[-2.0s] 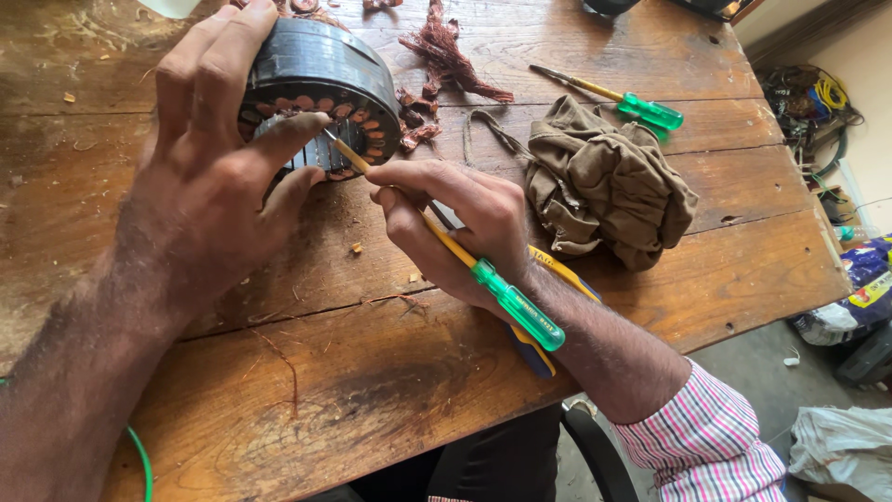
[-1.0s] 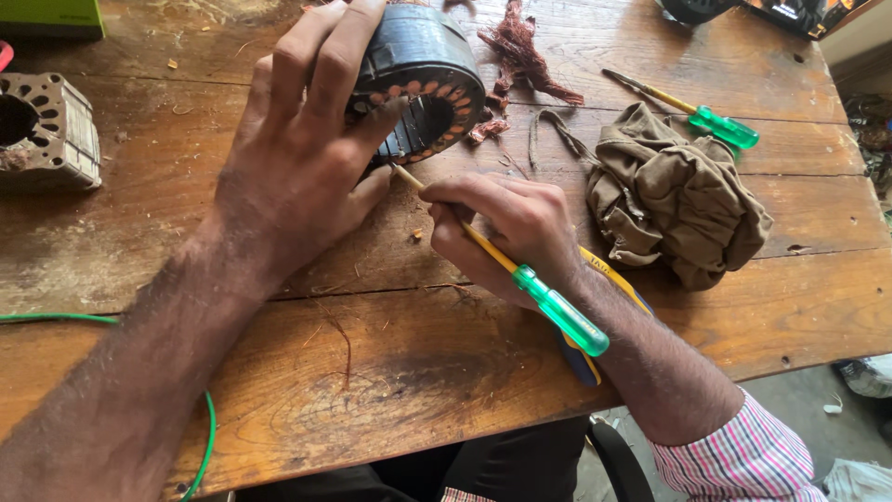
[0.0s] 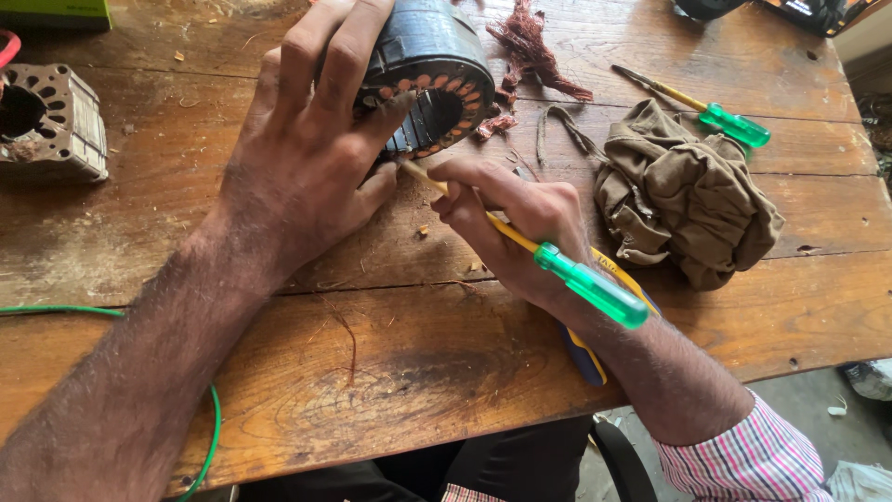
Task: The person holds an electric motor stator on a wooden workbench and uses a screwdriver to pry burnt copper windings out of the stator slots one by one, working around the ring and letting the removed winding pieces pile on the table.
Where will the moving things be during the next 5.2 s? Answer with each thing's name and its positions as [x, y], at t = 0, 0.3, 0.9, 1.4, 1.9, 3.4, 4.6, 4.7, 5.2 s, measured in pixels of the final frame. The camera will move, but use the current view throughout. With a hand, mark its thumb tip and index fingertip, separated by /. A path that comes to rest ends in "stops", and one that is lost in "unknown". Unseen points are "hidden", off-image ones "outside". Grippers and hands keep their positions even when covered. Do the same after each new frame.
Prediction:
black motor stator with copper windings: [421, 77] [421, 77] [421, 76] [418, 76] [408, 76] [409, 77] [399, 76] [399, 76] [410, 75]
green-handled screwdriver with yellow shaft: [527, 243] [521, 244] [516, 248] [520, 249] [522, 254] [535, 256] stops
left hand: [397, 166]/[409, 91] [396, 162]/[404, 94] [398, 163]/[409, 91] [411, 162]/[393, 104] [395, 164]/[369, 135] [397, 151]/[365, 114] [391, 145]/[360, 121] [380, 136]/[357, 104] [399, 156]/[374, 125]
right hand: [447, 198]/[437, 169] [443, 207]/[429, 168] [450, 193]/[431, 167] [459, 202]/[448, 165] [461, 209]/[450, 174] [484, 195]/[474, 168] stops

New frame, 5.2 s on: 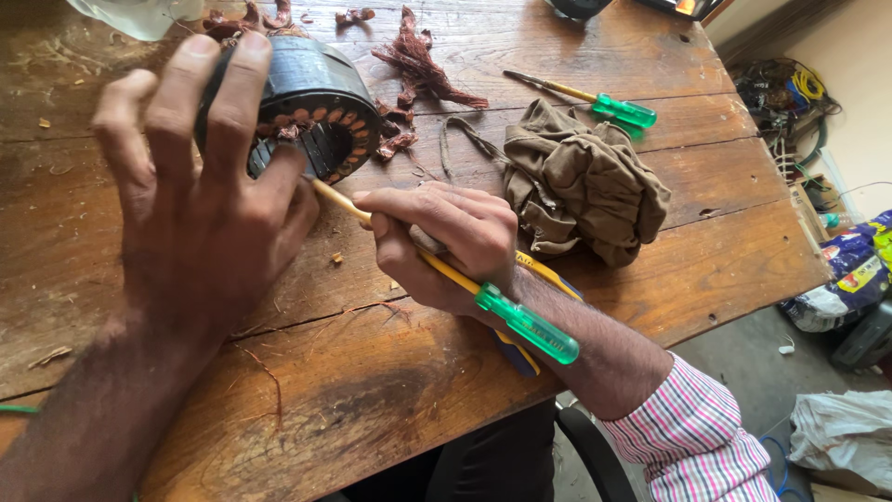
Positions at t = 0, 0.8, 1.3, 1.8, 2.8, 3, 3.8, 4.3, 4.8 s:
left hand: [305, 189]/[272, 162] [312, 203]/[298, 181] [308, 203]/[296, 180] [298, 205]/[295, 179] [315, 208]/[286, 179] [315, 209]/[289, 178] [315, 206]/[292, 175] [312, 207]/[296, 169] [311, 208]/[293, 179]
right hand: [385, 216]/[366, 194] [392, 224]/[370, 203] [403, 197]/[387, 175] [396, 221]/[379, 202] stops

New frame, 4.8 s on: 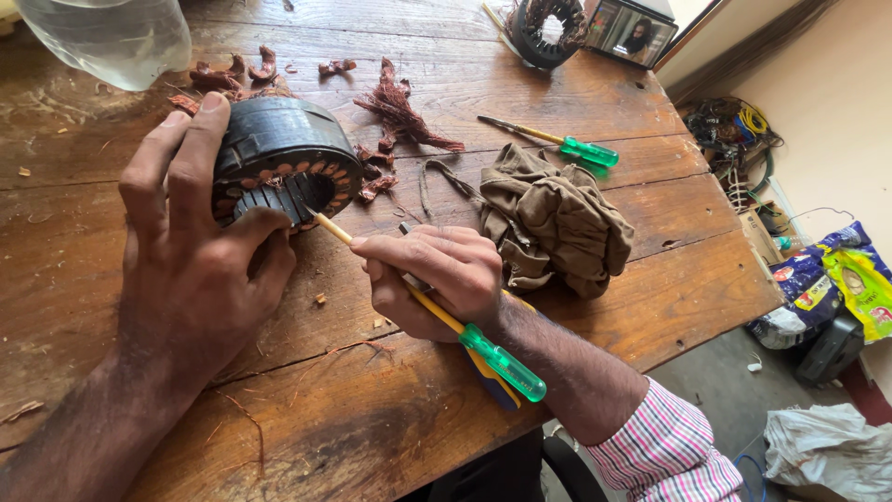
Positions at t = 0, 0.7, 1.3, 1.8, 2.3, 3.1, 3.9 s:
green-handled screwdriver with yellow shaft: [429, 304] [427, 302] [426, 302] [429, 302] [432, 310] [406, 316] [409, 310]
left hand: [293, 247]/[276, 220] [287, 230]/[262, 214] [289, 219]/[253, 190] [285, 227]/[261, 213] [303, 239]/[282, 197] [296, 242]/[280, 196] [312, 248]/[277, 208]
right hand: [380, 258]/[361, 239] [379, 256]/[361, 239] [377, 257]/[354, 239] [376, 254]/[357, 236] [377, 264]/[354, 246] [347, 292]/[321, 269] [357, 295]/[323, 251]

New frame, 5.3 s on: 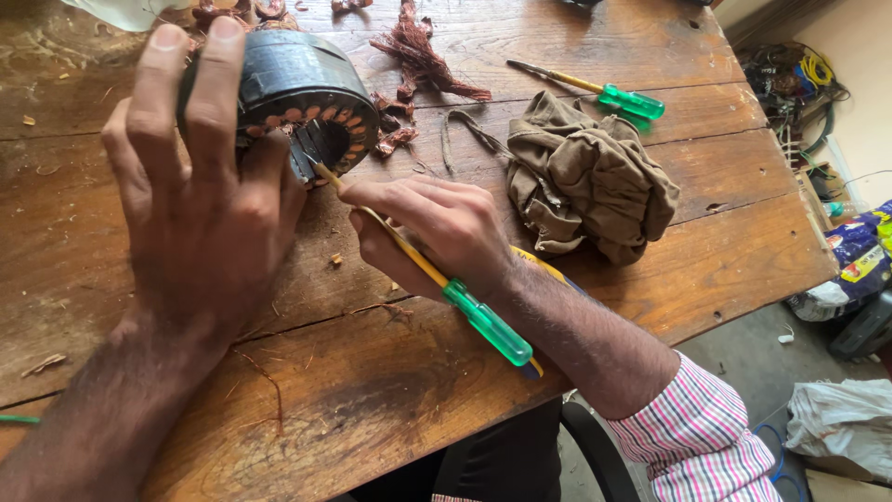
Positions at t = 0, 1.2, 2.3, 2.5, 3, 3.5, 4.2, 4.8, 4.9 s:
green-handled screwdriver with yellow shaft: [424, 264] [400, 242] [405, 256] [408, 255] [407, 259] [400, 233] [421, 256] [424, 265] [428, 259]
left hand: [286, 175]/[259, 151] [274, 136]/[265, 121] [304, 193]/[253, 168] [297, 187]/[263, 157] [292, 180]/[254, 135] [279, 164]/[261, 131] [307, 197]/[292, 117] [315, 195]/[300, 123] [319, 192]/[301, 121]
right hand: [363, 221]/[346, 194] [345, 221]/[312, 182] [361, 232]/[331, 214] [370, 231]/[335, 212] [370, 237]/[343, 218] [356, 216]/[327, 187] [380, 228]/[357, 212] [386, 244]/[353, 231] [381, 232]/[353, 216]

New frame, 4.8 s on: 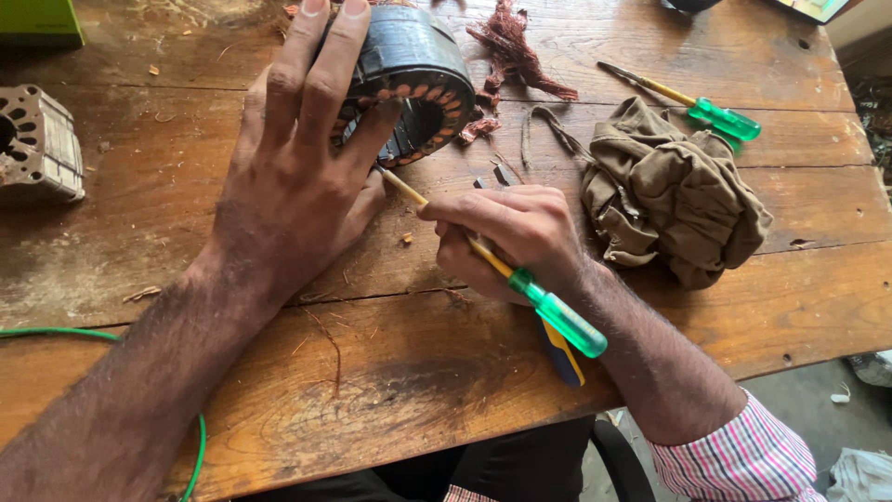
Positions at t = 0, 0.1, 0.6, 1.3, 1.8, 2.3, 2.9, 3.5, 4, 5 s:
green-handled screwdriver with yellow shaft: [491, 258] [496, 252] [501, 252] [510, 262] [513, 261] [505, 254] [465, 209] [503, 268] [505, 261] [509, 248]
left hand: [392, 175]/[393, 102] [396, 172]/[394, 100] [390, 174]/[395, 103] [376, 164]/[374, 141] [374, 164]/[346, 153] [348, 122]/[348, 105] [358, 124]/[362, 105] [381, 184]/[410, 92] [392, 182]/[401, 54] [389, 178]/[403, 52]
right hand: [455, 232]/[427, 215] [453, 219]/[430, 200] [454, 215]/[434, 197] [476, 221]/[448, 195] [488, 216]/[466, 196] [467, 213]/[446, 187] [422, 182]/[406, 150] [436, 224]/[444, 221] [444, 219]/[437, 204] [437, 220]/[428, 194]

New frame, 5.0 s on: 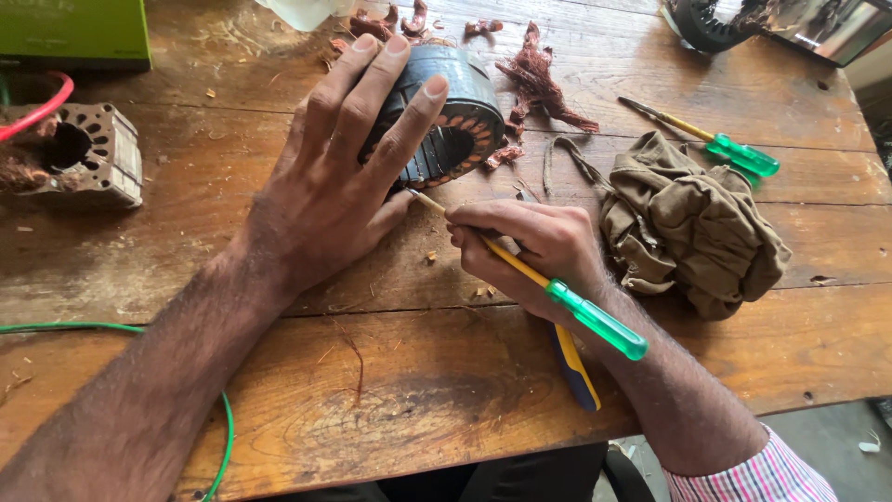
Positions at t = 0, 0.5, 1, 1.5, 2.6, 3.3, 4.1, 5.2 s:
left hand: [416, 200]/[440, 89] [418, 199]/[439, 88] [419, 200]/[443, 89] [416, 194]/[434, 93] [421, 195]/[439, 87] [437, 197]/[441, 85] [432, 204]/[424, 99] [442, 202]/[438, 100]
right hand: [461, 242]/[455, 218] [463, 238]/[455, 215] [465, 236]/[451, 217] [462, 229]/[451, 214] [467, 235]/[451, 220] [451, 234]/[437, 222] [427, 219]/[429, 203] [434, 218]/[445, 214]

